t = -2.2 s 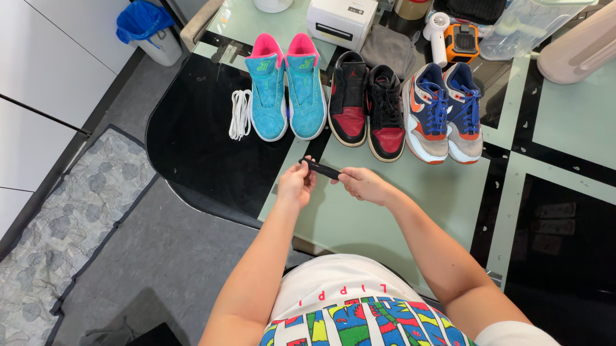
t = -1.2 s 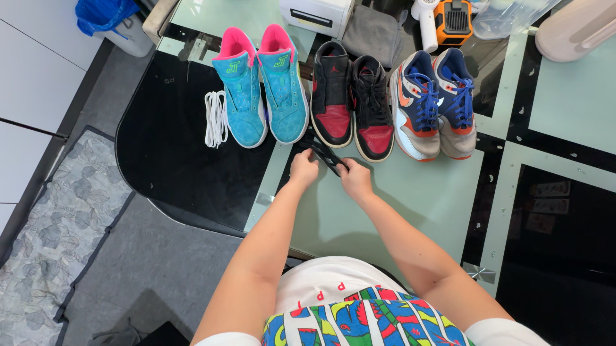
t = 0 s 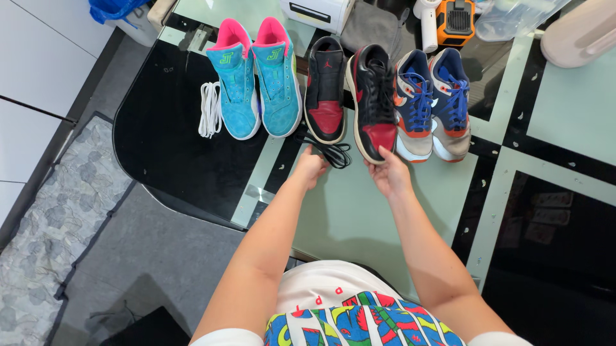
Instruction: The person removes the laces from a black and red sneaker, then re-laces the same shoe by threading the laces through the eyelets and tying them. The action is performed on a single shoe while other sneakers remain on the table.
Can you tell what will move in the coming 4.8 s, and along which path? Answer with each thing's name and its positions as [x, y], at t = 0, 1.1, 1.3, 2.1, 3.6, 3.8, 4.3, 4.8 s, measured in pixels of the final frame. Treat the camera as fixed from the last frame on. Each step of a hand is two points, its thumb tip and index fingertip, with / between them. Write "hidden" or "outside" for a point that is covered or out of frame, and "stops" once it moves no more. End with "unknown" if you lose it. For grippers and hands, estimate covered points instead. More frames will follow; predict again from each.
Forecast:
black and red sneaker: [373, 104] [272, 203] [278, 210] [277, 201] [252, 222] [253, 221] [260, 216] [259, 205]
black shoelace: [375, 90] [375, 90] [291, 182] [320, 174] [282, 183] [282, 185] [271, 190] [270, 192]
left hand: [322, 162]/[313, 142] [259, 207]/[246, 187] [267, 207]/[259, 188] [272, 201]/[262, 187] [181, 235]/[161, 220] [240, 219]/[224, 191] [238, 199]/[239, 206] [229, 196]/[239, 195]
right hand: [383, 148]/[374, 147] [295, 222]/[314, 228] [275, 203]/[276, 194] [364, 197]/[363, 196] [324, 191]/[326, 179] [276, 206]/[274, 195] [243, 208]/[257, 199] [255, 223]/[257, 220]

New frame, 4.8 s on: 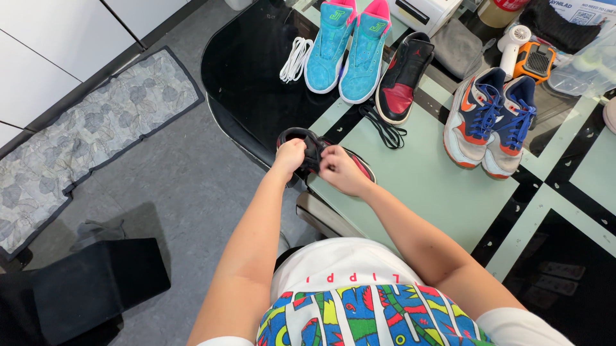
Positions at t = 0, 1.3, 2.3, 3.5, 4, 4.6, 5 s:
black shoelace: [316, 161] [319, 172] [320, 158] [329, 169] [327, 184] [325, 182] [329, 167]
left hand: [302, 144]/[308, 146] [304, 153]/[317, 146] [303, 152]/[314, 138] [304, 157]/[314, 142] [307, 160]/[306, 163] stops
right hand: [323, 172]/[325, 170] [318, 157]/[326, 157] [323, 147]/[325, 135] [343, 166]/[340, 164] [318, 162]/[320, 160] [323, 162]/[319, 156] [350, 141]/[353, 138]

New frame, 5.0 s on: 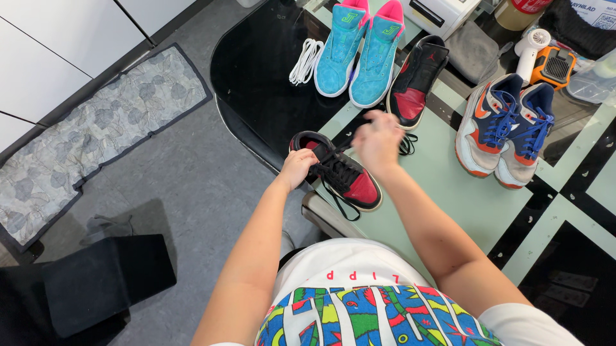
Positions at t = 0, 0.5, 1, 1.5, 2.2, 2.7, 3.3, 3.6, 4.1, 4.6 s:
left hand: [314, 161]/[317, 165] [317, 160]/[316, 165] [322, 170]/[318, 163] [324, 171]/[323, 148] [324, 170]/[320, 140] stops
right hand: [359, 143]/[362, 140] [329, 167]/[325, 157] [342, 138]/[347, 139] [334, 154]/[343, 158] [339, 152]/[344, 154] [348, 190]/[350, 190] [345, 170]/[347, 168] [362, 202]/[363, 199] [337, 162]/[340, 161] [339, 161]/[346, 161]

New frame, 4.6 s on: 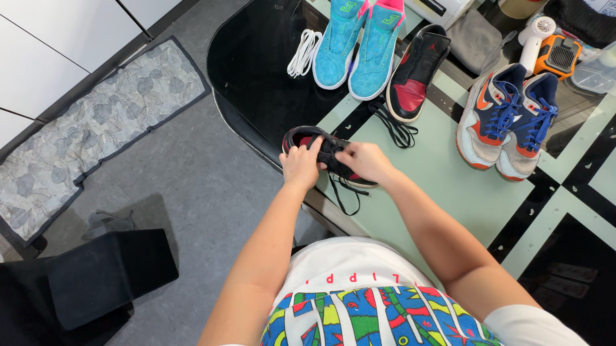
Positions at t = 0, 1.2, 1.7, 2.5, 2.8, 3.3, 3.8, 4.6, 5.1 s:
left hand: [323, 165]/[321, 136] [323, 173]/[324, 151] [322, 169]/[322, 159] stops
right hand: [339, 157]/[346, 157] [352, 165]/[358, 162] [338, 150]/[334, 147] [340, 155]/[332, 145] [337, 154]/[339, 155] [360, 144]/[355, 131] [351, 139]/[351, 138] [335, 157]/[338, 156] [359, 139]/[361, 140]

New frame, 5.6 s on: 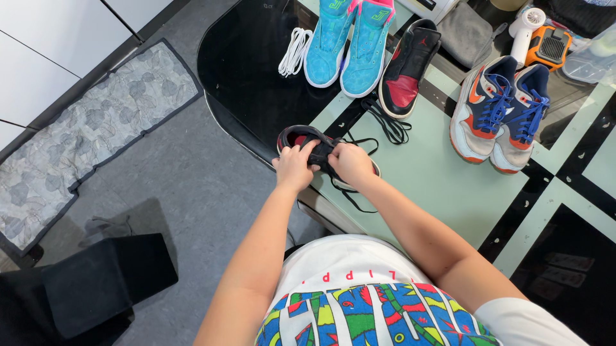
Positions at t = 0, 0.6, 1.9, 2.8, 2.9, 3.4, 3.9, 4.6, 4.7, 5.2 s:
black shoelace: [333, 167] [334, 159] [334, 159] [331, 167] [327, 148] [337, 167] [335, 173] [338, 170] [338, 170] [337, 177]
left hand: [317, 170]/[318, 142] [318, 166]/[311, 136] [320, 166]/[310, 134] [393, 309]/[411, 296] [372, 195]/[368, 186] [324, 160]/[310, 135] [322, 167]/[312, 133] [320, 167]/[309, 134] [320, 167]/[311, 134] [319, 167]/[317, 135]
right hand: [331, 157]/[335, 158] [336, 149]/[343, 149] [340, 161]/[342, 162] [325, 156]/[331, 155] [324, 156]/[330, 156] [355, 199]/[356, 197] [325, 150]/[332, 151] [357, 196]/[362, 194] [356, 195]/[361, 193] [325, 158]/[331, 154]

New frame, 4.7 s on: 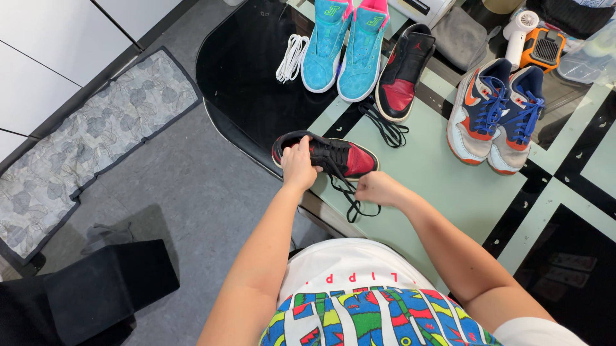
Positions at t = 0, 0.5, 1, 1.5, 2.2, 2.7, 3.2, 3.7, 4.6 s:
black and red sneaker: [325, 156] [324, 156] [325, 158] [329, 166] stops
left hand: [320, 170]/[310, 137] [319, 170]/[317, 139] [320, 174]/[321, 143] stops
right hand: [356, 197]/[361, 195] [324, 162]/[331, 157] [345, 182]/[344, 176] [338, 161]/[338, 159] [340, 159]/[341, 149] [360, 138]/[359, 139] [340, 159]/[339, 157] [360, 142]/[360, 136] [340, 158]/[342, 154]

